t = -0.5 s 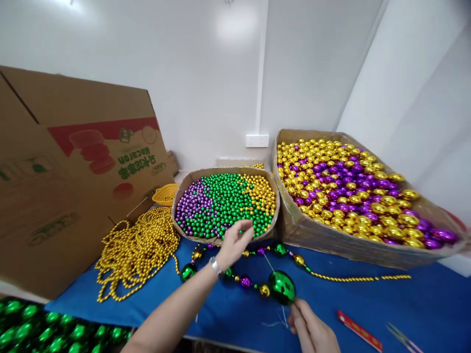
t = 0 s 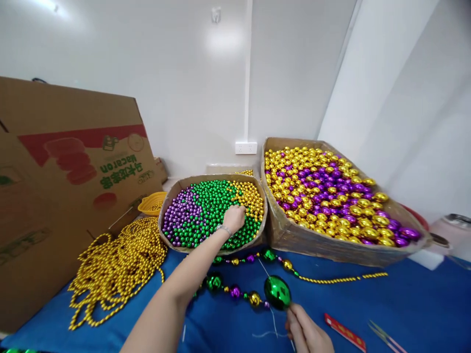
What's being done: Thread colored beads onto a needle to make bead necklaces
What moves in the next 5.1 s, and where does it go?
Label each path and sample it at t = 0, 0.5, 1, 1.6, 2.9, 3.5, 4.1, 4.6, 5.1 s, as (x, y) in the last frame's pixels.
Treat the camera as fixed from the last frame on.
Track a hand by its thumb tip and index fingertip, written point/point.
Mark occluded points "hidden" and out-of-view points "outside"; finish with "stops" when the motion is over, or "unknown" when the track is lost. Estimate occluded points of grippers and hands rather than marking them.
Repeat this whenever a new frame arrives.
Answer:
multicolored bead necklace: (239, 275) (239, 275) (239, 275) (239, 275) (234, 290) (236, 290) (228, 289) (232, 292) (242, 290)
long beading needle: (259, 273) (261, 274) (263, 277) (268, 278) hidden (362, 299) (391, 294) (352, 286) (341, 282)
small gold bead: hidden (250, 254) (256, 260) (261, 263) (306, 314) (317, 332) hidden hidden hidden
left hand: (247, 215)/(250, 214) (247, 250)/(249, 249) (254, 258)/(252, 256) (263, 263)/(258, 254) (312, 322)/(318, 322) (322, 338)/(324, 330) (289, 320)/(286, 315) (303, 336)/(304, 313) (321, 314)/(318, 313)

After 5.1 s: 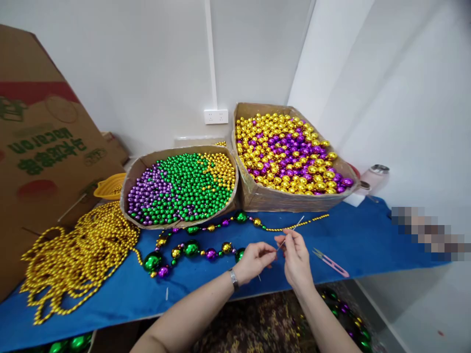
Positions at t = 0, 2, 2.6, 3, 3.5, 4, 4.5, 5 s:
long beading needle: (294, 227) (257, 221) (248, 227) (250, 228) (248, 228) (251, 229) (248, 222) (246, 222)
purple oval bead: hidden (243, 192) (235, 201) (242, 208) (239, 209) (244, 212) (254, 232) (253, 232)
left hand: (279, 253)/(278, 253) (241, 188)/(242, 185) (232, 196)/(234, 197) (239, 204)/(238, 201) (239, 207)/(237, 204) (240, 208)/(239, 203) (227, 195)/(228, 195) (234, 201)/(238, 200)
right hand: (288, 234)/(284, 231) (271, 243)/(263, 235) (264, 246)/(256, 238) (261, 246)/(254, 240) (260, 244)/(252, 238) (261, 244)/(254, 237) stops

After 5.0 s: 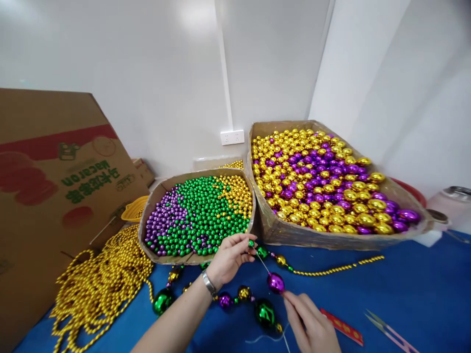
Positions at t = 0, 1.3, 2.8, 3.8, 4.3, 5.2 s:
multicolored bead necklace: (224, 299) (223, 294) (253, 302) (215, 295) (221, 296) (222, 304)
long beading needle: (266, 268) (405, 287) (427, 321) stops
large green bead: (265, 313) (274, 313) (284, 302) (281, 312) (278, 319) (272, 336)
purple oval bead: (275, 283) (292, 304) (279, 287) hidden hidden (277, 316)
piece of white thread: hidden (343, 291) hidden (370, 284) (336, 280) (399, 324)
left hand: (250, 240)/(255, 239) (303, 294)/(301, 299) (294, 264)/(292, 273) (308, 289)/(303, 296) (302, 292)/(298, 298) (297, 275)/(296, 277)
right hand: (290, 307)/(281, 294) (395, 281)/(393, 294) (345, 296)/(320, 271) (331, 273)/(324, 289) (369, 212)/(404, 241) (269, 284)/(262, 274)

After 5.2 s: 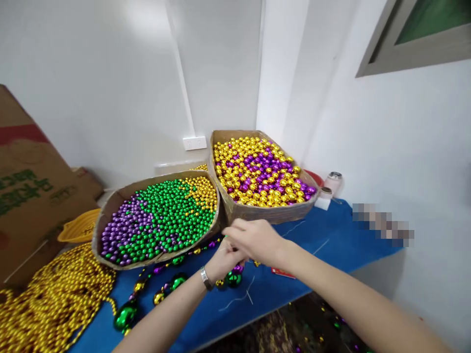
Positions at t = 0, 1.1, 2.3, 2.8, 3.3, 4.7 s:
multicolored bead necklace: (195, 277) (188, 277) (217, 279) (193, 279) (211, 284) (201, 288)
left hand: (249, 236)/(249, 240) (239, 252)/(246, 248) (223, 261)/(222, 270) (227, 248)/(228, 255) (227, 254)/(227, 263) (226, 248)/(226, 256)
right hand: (229, 243)/(224, 240) (248, 253)/(245, 259) (247, 260)/(251, 270) (268, 237)/(267, 245) (256, 247)/(257, 254) (241, 240)/(243, 247)

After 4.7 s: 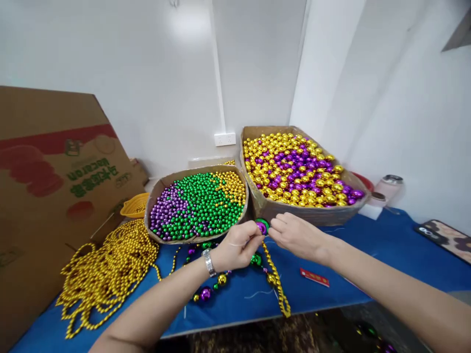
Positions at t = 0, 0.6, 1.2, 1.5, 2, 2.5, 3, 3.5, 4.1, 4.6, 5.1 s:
multicolored bead necklace: (235, 270) (236, 252) (235, 259) (237, 257) (238, 259) (241, 260) (240, 261) (239, 261) (240, 262) stops
left hand: (262, 237)/(262, 245) (272, 250)/(274, 255) (267, 240)/(262, 247) (257, 227)/(253, 235) (264, 260)/(267, 265) (247, 248)/(247, 257) (248, 247)/(250, 246) (246, 248)/(250, 255) (249, 249)/(252, 256) (233, 238)/(234, 247) (237, 243)/(244, 248)
right hand: (275, 235)/(275, 241) (271, 257)/(265, 260) (271, 243)/(260, 233) (253, 290)/(251, 262) (260, 248)/(259, 250) (266, 240)/(266, 247) (255, 241)/(256, 248) (254, 243)/(252, 248) (256, 244)/(253, 250) (276, 232)/(274, 243) (275, 248)/(273, 256)

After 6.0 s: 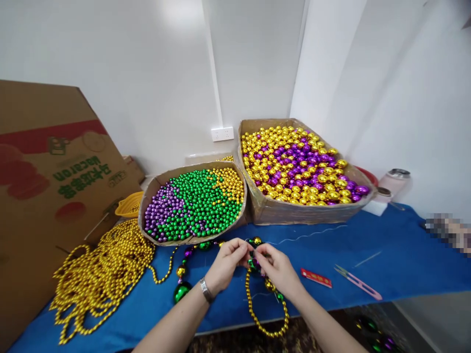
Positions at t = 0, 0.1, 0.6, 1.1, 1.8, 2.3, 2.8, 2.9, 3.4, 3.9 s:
multicolored bead necklace: (239, 270) (239, 269) (238, 270) (243, 270) (240, 272) (229, 272) (236, 264) (235, 262) (231, 267) (231, 267)
pink thread snips: (358, 282) (358, 282) (358, 282) (358, 282) (358, 282) (358, 282) (358, 282) (358, 282) (318, 262) (269, 255)
left hand: (249, 245)/(252, 251) (247, 243)/(251, 249) (249, 247)/(251, 255) (237, 245)/(236, 257) (241, 252)/(243, 263) (271, 268)/(266, 253) (270, 268)/(276, 264) (265, 261)/(270, 256) (266, 258)/(267, 242) (267, 263)/(273, 244)
right hand: (255, 253)/(253, 258) (256, 256)/(254, 259) (251, 257)/(250, 263) (285, 247)/(283, 255) (269, 260)/(270, 262) (263, 243)/(264, 257) (284, 227)/(274, 231) (298, 243)/(295, 239) (323, 260)/(312, 256) (271, 261)/(272, 267)

